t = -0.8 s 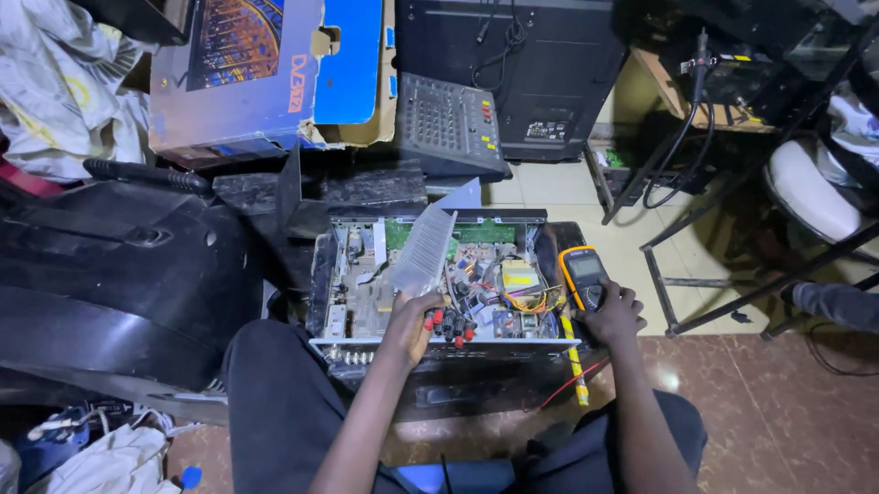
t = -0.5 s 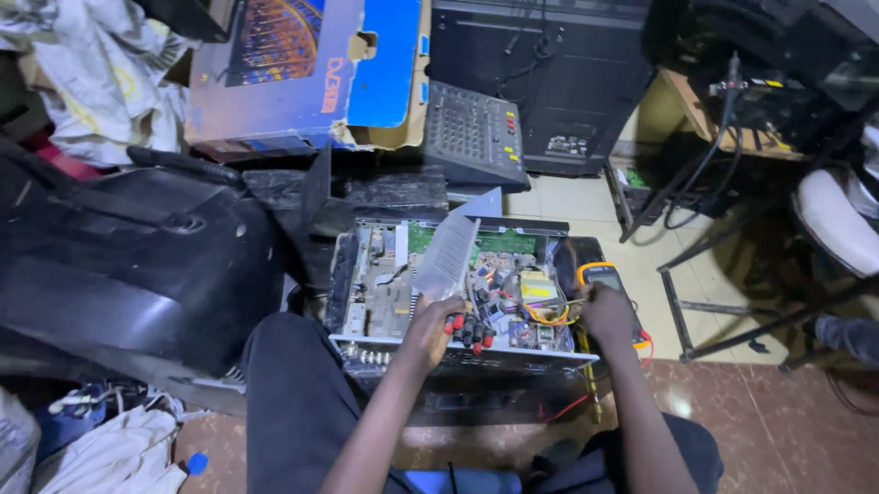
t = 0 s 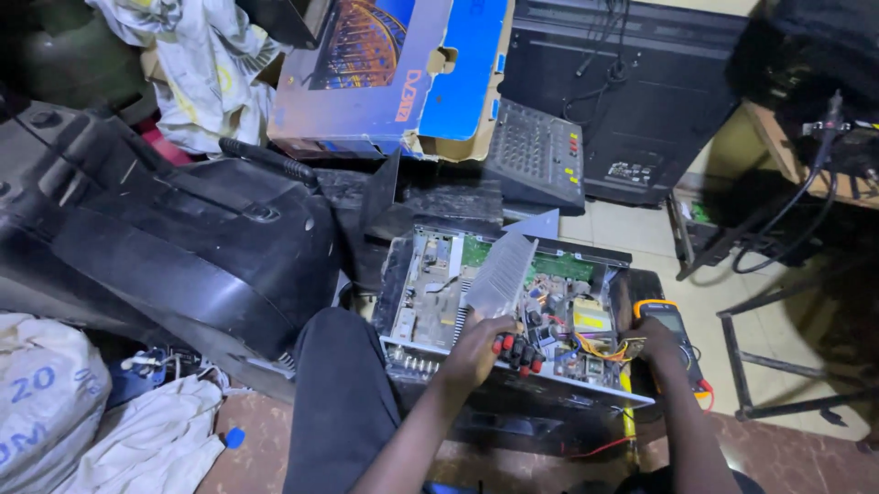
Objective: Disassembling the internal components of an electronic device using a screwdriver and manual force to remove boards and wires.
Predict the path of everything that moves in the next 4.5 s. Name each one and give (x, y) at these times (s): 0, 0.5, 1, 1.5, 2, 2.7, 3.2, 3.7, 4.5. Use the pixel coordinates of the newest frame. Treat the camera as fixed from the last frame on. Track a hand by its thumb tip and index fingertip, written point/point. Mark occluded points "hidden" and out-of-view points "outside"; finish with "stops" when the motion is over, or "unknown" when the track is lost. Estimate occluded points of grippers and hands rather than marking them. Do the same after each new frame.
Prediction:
brush with yellow handle: (625, 354) (645, 312) (687, 292) (709, 324) (652, 365) (686, 362) (578, 364) (609, 332) (667, 320)
right hand: (615, 337)/(625, 338) (629, 300)/(647, 299) (677, 302)/(670, 273) (680, 321)/(676, 327) (671, 393)/(658, 370) (671, 378)/(641, 384) (585, 358)/(566, 355) (609, 336)/(610, 340) (651, 323)/(659, 312)

